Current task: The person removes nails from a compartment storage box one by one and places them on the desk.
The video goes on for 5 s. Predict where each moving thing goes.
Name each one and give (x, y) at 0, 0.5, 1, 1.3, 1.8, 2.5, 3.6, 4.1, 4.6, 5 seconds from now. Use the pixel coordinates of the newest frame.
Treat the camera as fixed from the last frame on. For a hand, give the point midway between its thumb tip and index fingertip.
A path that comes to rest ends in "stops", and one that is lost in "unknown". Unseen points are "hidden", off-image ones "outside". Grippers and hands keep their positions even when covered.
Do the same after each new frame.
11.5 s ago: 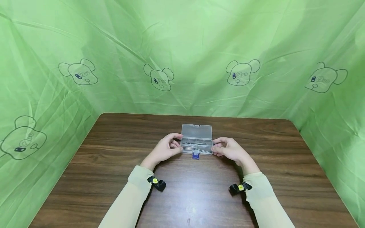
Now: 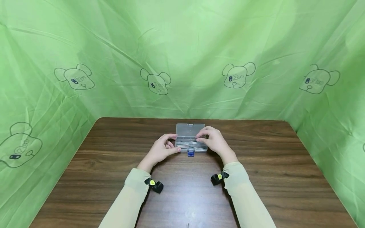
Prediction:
thin metal nail: hidden hidden hidden hidden hidden hidden (209, 129) (223, 126) (224, 131) (222, 136)
right hand: (196, 140) (196, 140) (196, 141) (195, 142) (196, 143) (195, 141) (209, 132) (224, 130) (225, 134) (224, 137)

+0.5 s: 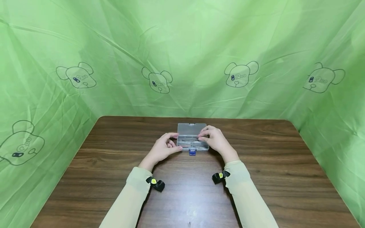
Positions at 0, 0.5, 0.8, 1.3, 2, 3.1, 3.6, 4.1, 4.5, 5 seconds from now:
thin metal nail: hidden hidden hidden hidden hidden (210, 128) (225, 126) (226, 130) (224, 135) (224, 135)
right hand: (198, 139) (198, 140) (197, 141) (197, 143) (197, 141) (211, 131) (226, 129) (227, 133) (226, 136) (226, 138)

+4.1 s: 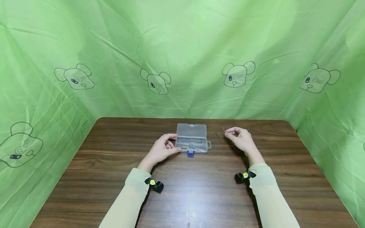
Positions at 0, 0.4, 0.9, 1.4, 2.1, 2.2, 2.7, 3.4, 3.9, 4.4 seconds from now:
right hand: (226, 134) (225, 137) (225, 138) (225, 139) (225, 138) (225, 138) (225, 132) (216, 133) (203, 139) (193, 137)

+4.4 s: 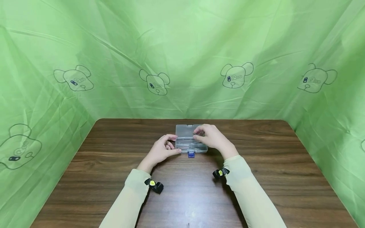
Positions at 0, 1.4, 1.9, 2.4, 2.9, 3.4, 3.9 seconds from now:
right hand: (192, 137) (184, 144) (186, 143) (186, 144) (185, 144) (185, 139) (191, 134)

